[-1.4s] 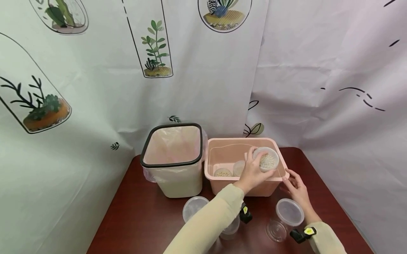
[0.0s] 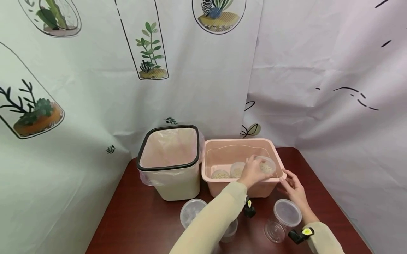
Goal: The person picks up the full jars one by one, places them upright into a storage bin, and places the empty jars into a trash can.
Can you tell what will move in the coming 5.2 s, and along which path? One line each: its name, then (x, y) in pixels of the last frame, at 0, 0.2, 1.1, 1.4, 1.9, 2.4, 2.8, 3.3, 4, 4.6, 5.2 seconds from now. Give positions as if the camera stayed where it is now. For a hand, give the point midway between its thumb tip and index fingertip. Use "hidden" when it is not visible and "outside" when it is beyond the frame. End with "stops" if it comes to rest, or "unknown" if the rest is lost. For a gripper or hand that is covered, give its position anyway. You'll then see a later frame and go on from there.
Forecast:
left hand: (269, 170) (267, 171) (263, 169) (263, 170) (263, 172) (253, 176) (241, 175) (225, 171) (192, 164) (157, 162) (148, 167)
right hand: (282, 177) (282, 177) (282, 176) (282, 176) (282, 176) (282, 176) (289, 177) (294, 181) (294, 197) (292, 207) (286, 213)

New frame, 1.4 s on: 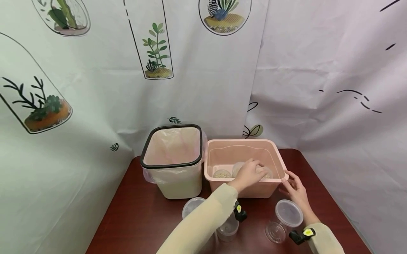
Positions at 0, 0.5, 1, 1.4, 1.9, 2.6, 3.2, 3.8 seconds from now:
left hand: (265, 170) (265, 172) (255, 175) (243, 175) (227, 170) (196, 162) (161, 159) (152, 165)
right hand: (284, 177) (284, 177) (284, 177) (291, 178) (296, 182) (296, 198) (294, 208) (288, 214)

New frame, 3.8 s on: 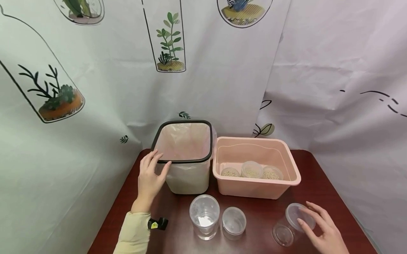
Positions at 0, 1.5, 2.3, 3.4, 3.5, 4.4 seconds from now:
tall empty clear jar with lid: (293, 224) (296, 206) (284, 176) (248, 150) (244, 148) (214, 141)
right hand: (300, 219) (310, 204) (300, 179) (261, 151) (257, 150) (221, 143)

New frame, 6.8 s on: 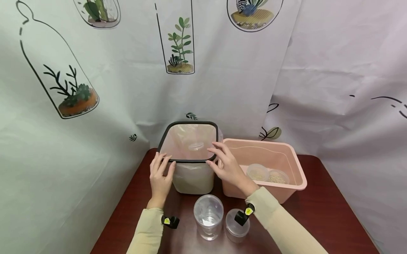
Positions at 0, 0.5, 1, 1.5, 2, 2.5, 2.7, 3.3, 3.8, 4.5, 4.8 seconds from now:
right hand: (205, 157) (211, 163) (216, 172) (222, 183) (226, 194) (232, 205) (234, 208) (235, 218) (233, 226) (233, 231) (233, 232)

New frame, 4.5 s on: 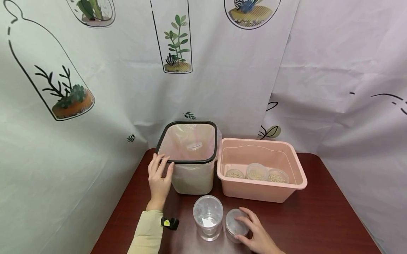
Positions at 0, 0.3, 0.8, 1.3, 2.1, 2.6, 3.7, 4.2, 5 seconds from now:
short empty clear jar with lid: (237, 225) (237, 225) (239, 220) (241, 211) (239, 194) (238, 181) (227, 157) (218, 146) (205, 145)
right hand: (233, 232) (233, 233) (236, 227) (239, 217) (239, 199) (238, 187) (227, 163) (214, 151) (199, 150)

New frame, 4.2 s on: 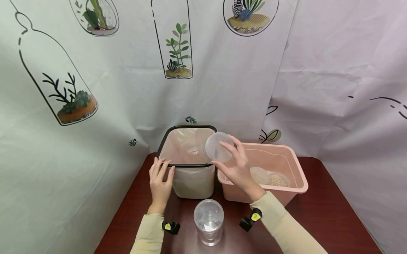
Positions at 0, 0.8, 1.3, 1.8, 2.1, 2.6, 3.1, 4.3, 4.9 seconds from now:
short empty clear jar with lid: (217, 149) (205, 148) (199, 150) (196, 155) hidden hidden hidden hidden hidden
right hand: (213, 154) (199, 153) (193, 156) (193, 157) (195, 157) (200, 159) (206, 166) (210, 201) (208, 216)

